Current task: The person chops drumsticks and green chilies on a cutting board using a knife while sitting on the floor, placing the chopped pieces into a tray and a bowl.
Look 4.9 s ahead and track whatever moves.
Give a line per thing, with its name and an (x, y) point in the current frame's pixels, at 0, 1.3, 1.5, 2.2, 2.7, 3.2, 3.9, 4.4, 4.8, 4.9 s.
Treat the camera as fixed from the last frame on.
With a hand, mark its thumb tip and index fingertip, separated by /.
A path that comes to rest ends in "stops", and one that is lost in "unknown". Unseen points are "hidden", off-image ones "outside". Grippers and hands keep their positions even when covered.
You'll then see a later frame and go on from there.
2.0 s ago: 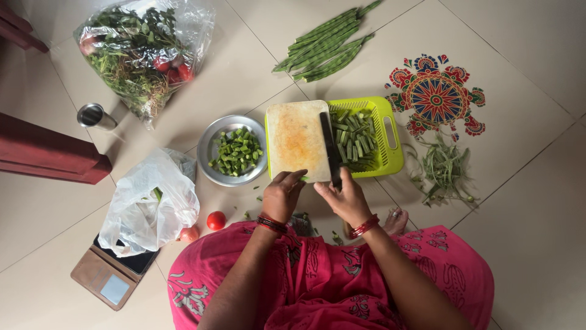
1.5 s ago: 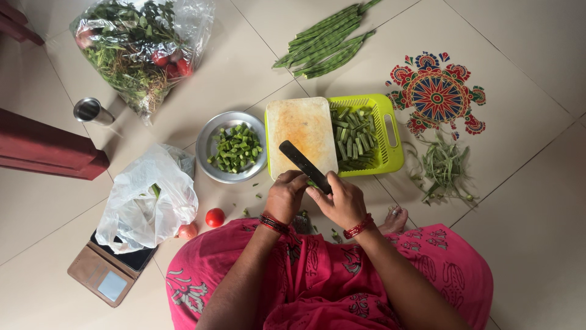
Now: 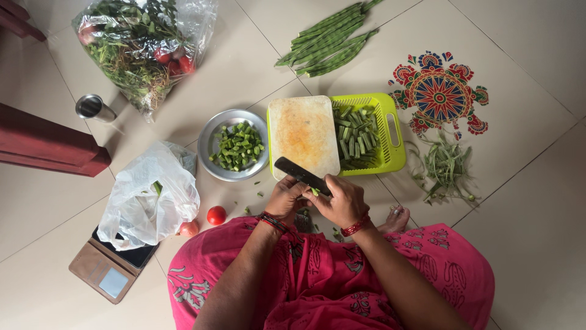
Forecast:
wooden-handled knife: (323, 187) (331, 167) (329, 172) (317, 167) (315, 167) (334, 150) (329, 152) stops
green okra pod: (311, 190) (292, 149) (298, 148) (301, 143) (306, 138) hidden hidden hidden hidden hidden
left hand: (306, 184)/(307, 179) (291, 154)/(287, 150) (295, 150)/(293, 146) (296, 145)/(296, 144) (283, 142)/(281, 142) (303, 145)/(305, 141) (236, 142)/(230, 149) (153, 188)/(147, 196) (163, 196)/(156, 201) (159, 204)/(151, 211)
right hand: (306, 192)/(326, 188) (329, 181)/(334, 164) (324, 184)/(334, 163) (320, 189)/(318, 163) (315, 179)/(312, 153) (328, 164)/(341, 140) (325, 165)/(335, 140) (324, 170)/(335, 143) stops

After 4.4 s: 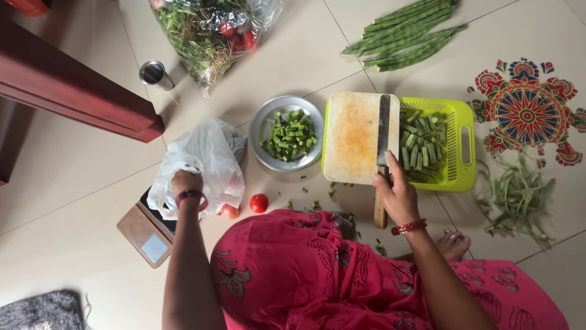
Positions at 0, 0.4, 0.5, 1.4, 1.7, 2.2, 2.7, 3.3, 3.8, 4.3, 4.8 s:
wooden-handled knife: (382, 162) (380, 160) (380, 161) (378, 159) (390, 157) (392, 155) (373, 172) (368, 173) (366, 170) stops
green okra pod: hidden (202, 164) (199, 172) (193, 241) (191, 270) (234, 180) (342, 150) (344, 148) stops
left hand: (196, 167)/(189, 174) (204, 177)/(197, 181) (200, 184)/(192, 190) (191, 240)/(188, 234) (188, 258)/(189, 247) (235, 183)/(229, 172) (343, 148)/(345, 139) stops
right hand: (375, 178)/(391, 151) (374, 178)/(387, 151) (374, 178)/(389, 152) (371, 176)/(386, 148) (381, 172)/(399, 147) (383, 169)/(401, 145) (368, 188)/(379, 160) (364, 192)/(369, 166) stops

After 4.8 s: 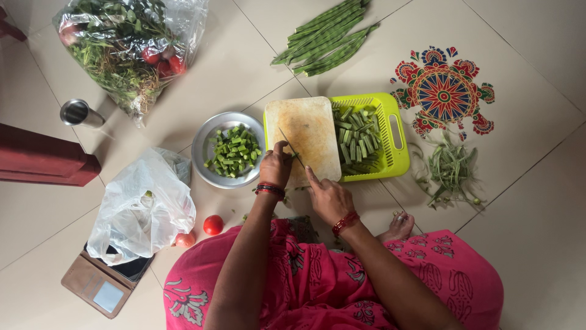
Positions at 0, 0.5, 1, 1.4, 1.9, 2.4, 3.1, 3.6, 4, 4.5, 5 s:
wooden-handled knife: (309, 172) (309, 174) (293, 201) (319, 177) (315, 179) (315, 178) (304, 208) (334, 195) (347, 179) (324, 186) (317, 175)
green okra pod: (292, 157) (290, 156) (221, 149) (258, 150) (282, 160) (281, 160) (234, 141) (240, 144) (279, 151) (292, 154) (294, 155)
left hand: (289, 156)/(285, 143) (289, 160)/(288, 149) (232, 144)/(218, 134) (251, 149)/(250, 141) (279, 163)/(274, 160) (273, 164)/(272, 162) (235, 148)/(232, 150) (241, 150)/(238, 151) (277, 157)/(272, 154) (288, 159)/(285, 156) (287, 159)/(288, 157)
right hand: (310, 191)/(307, 167) (315, 193)/(309, 170) (302, 213)/(290, 193) (321, 191)/(317, 170) (317, 191)/(314, 168) (319, 192)/(313, 171) (308, 216)/(296, 198) (336, 200)/(334, 184) (348, 192)/(346, 178) (324, 200)/(318, 170) (322, 195)/(314, 167)

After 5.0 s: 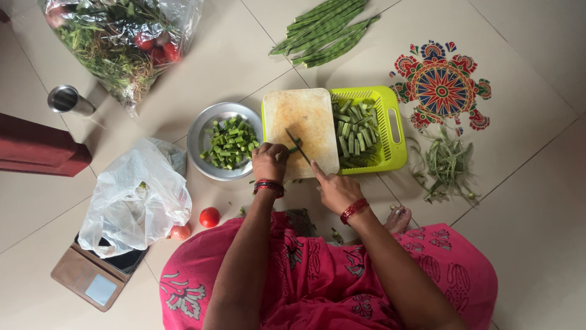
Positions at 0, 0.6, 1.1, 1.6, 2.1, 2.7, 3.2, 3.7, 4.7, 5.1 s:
green okra pod: (291, 150) (288, 148) (289, 147) (288, 148) (282, 145) (278, 141) hidden hidden hidden hidden
white plastic bag: (136, 197) (136, 197) (136, 197) (136, 197) (136, 197) (136, 197) (136, 197) (142, 198) (149, 188) (143, 197)
left hand: (285, 153)/(285, 152) (285, 154)/(283, 151) (286, 155)/(284, 155) (270, 143)/(266, 141) (284, 149)/(279, 145) (275, 141)/(270, 133) (194, 131)/(196, 127) (160, 194)/(160, 199) (148, 183)/(148, 190) (141, 190)/(136, 195)
right hand: (319, 191)/(312, 163) (315, 194)/(307, 167) (312, 189)/(303, 162) (309, 186)/(309, 155) (317, 185)/(316, 153) (313, 188)/(309, 157) (311, 190)/(307, 157) (317, 182)/(318, 151) stops

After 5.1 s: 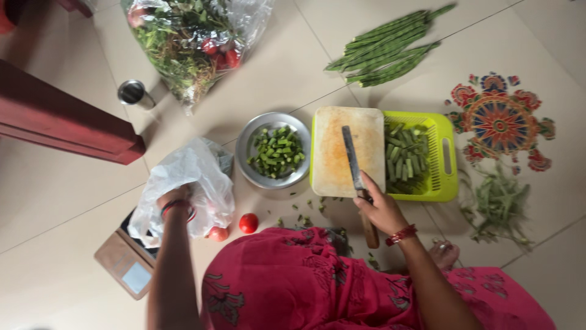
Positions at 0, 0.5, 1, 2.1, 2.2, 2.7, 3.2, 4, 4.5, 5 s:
wooden-handled knife: (359, 188) (356, 183) (361, 182) (364, 199) (362, 199) (361, 195) (360, 200) (367, 202) (362, 200) (359, 203)
green okra pod: hidden hidden hidden (339, 168) (339, 169) (341, 169) (309, 168) (339, 171) (337, 170) (311, 163)
left hand: (184, 184)/(178, 187) (198, 291)/(203, 283) (187, 316)/(190, 310) (328, 171)/(321, 173) (330, 172)/(322, 174) (333, 173)/(324, 175) (303, 164)/(298, 154) (334, 174)/(337, 158) (334, 170)/(334, 155) (318, 164)/(308, 157)
right hand: (357, 201)/(364, 170) (353, 198)/(361, 167) (358, 197)/(367, 166) (360, 215)/(367, 185) (359, 216)/(365, 185) (364, 217)/(361, 186) (356, 214)/(363, 183) (367, 221)/(367, 188) (362, 220)/(361, 189) (364, 217)/(359, 189)

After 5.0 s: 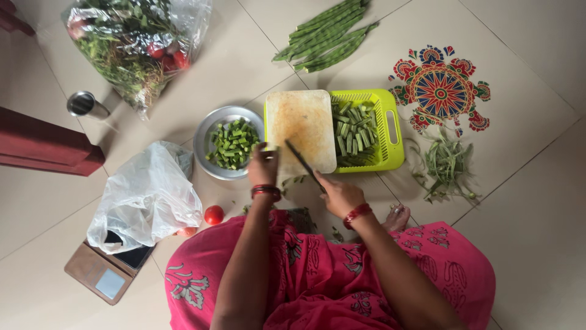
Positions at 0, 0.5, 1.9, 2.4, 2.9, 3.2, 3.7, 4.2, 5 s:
wooden-handled knife: (318, 182) (317, 192) (316, 169) (309, 174) (306, 172) (313, 163) (318, 158) (316, 157) (315, 164)
green okra pod: (269, 150) (245, 146) (295, 149) (293, 149) (294, 149) (295, 148) (293, 144) hidden hidden
left hand: (276, 151)/(265, 145) (247, 155)/(238, 145) (287, 152)/(288, 147) (286, 155)/(282, 141) (288, 156)/(279, 146) (284, 152)/(279, 140) (290, 148)/(295, 139) (281, 137)/(282, 136) (165, 206)/(159, 215)
right hand: (324, 195)/(316, 169) (320, 207)/(307, 181) (327, 191)/(315, 162) (315, 193)/(307, 167) (320, 193)/(307, 163) (314, 180)/(313, 151) (318, 174)/(318, 142) (316, 173)/(315, 143) (315, 179)/(312, 150)

